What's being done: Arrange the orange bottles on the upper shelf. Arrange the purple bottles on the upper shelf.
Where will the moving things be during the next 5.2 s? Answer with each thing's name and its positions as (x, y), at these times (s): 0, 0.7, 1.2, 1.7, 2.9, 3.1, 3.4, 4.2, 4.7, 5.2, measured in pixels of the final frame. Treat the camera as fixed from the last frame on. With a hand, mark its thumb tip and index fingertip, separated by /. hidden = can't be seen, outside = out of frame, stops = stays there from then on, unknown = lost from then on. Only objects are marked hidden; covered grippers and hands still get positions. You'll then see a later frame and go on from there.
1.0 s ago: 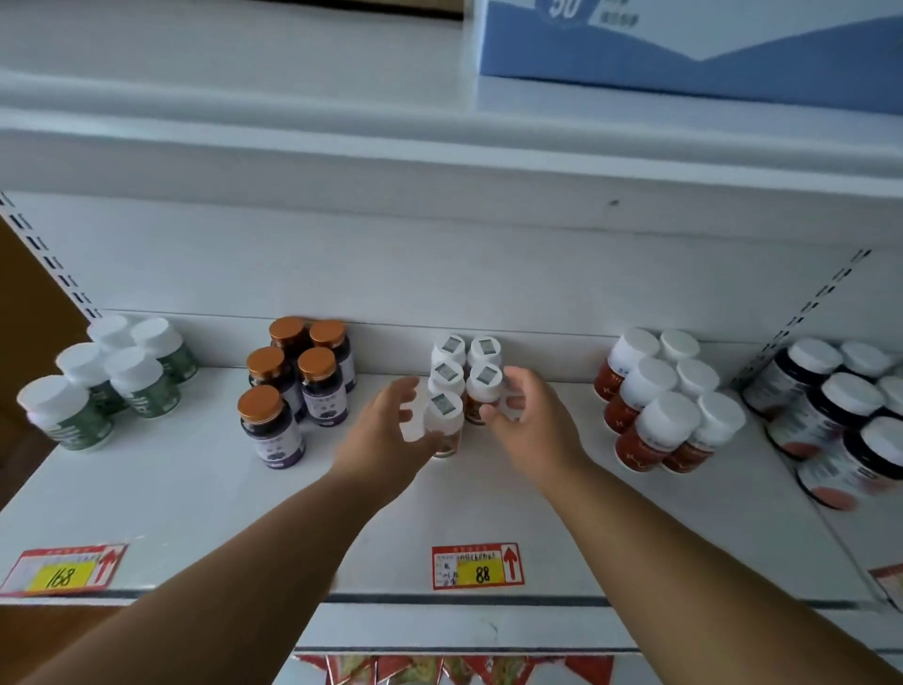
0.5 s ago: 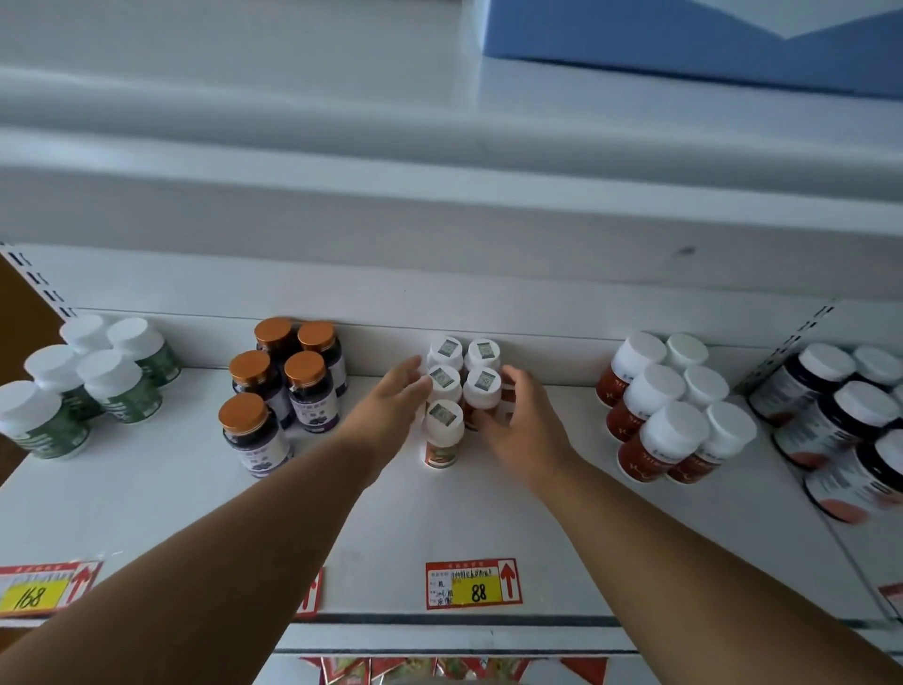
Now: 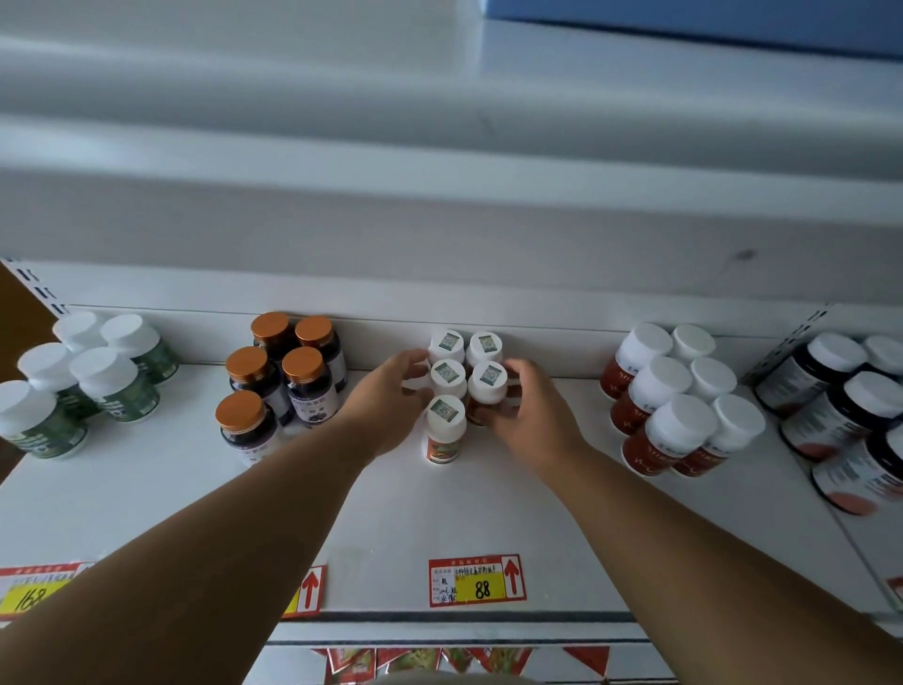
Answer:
left hand: (428, 388)/(427, 350) (403, 418)/(410, 390) (433, 438)/(426, 422) (417, 465)/(408, 429) (194, 377)/(215, 364) (238, 357)/(257, 353) (244, 364)/(257, 347) (254, 404)/(259, 374) (239, 453)/(240, 427) (240, 442)/(239, 416)
right hand: (467, 414)/(495, 370) (482, 428)/(507, 417) (439, 442)/(460, 433) (446, 455)/(469, 427) (307, 377)/(335, 365) (340, 333)/(347, 350) (328, 323)/(329, 352) (294, 403)/(327, 384) (255, 458)/(272, 422) (249, 449)/(270, 416)

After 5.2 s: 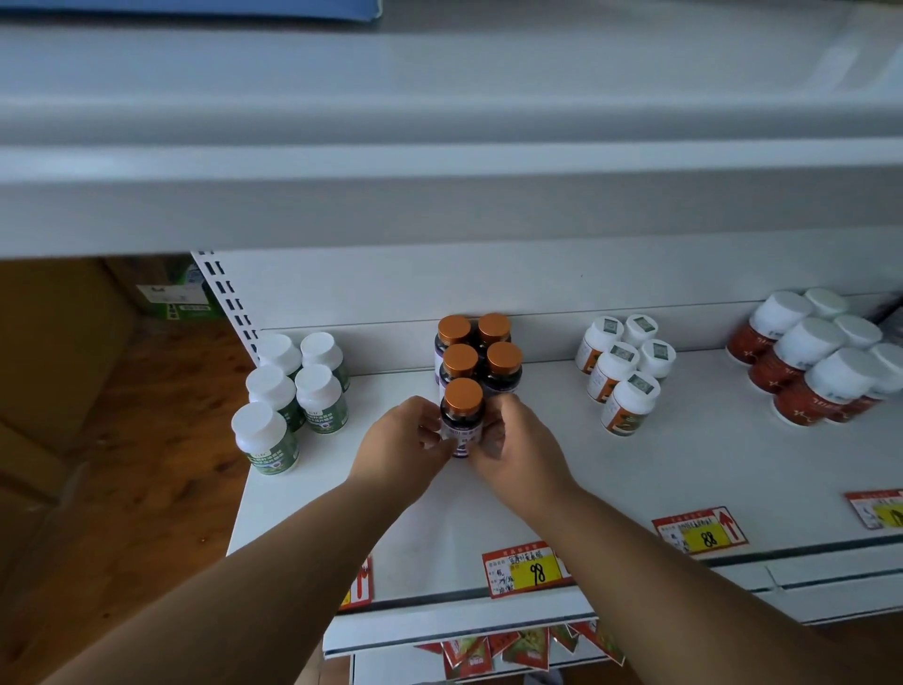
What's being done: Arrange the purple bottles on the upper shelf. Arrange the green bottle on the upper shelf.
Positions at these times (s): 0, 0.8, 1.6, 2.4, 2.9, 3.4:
left hand: (451, 438)/(441, 414) (463, 508)/(443, 474) (213, 400)/(223, 383) (245, 355)/(285, 370) (254, 454)/(257, 424) (265, 458)/(261, 430)
right hand: (464, 442)/(475, 410) (480, 500)/(493, 439) (328, 381)/(352, 364) (337, 347)/(341, 352) (284, 453)/(294, 425) (268, 457)/(284, 422)

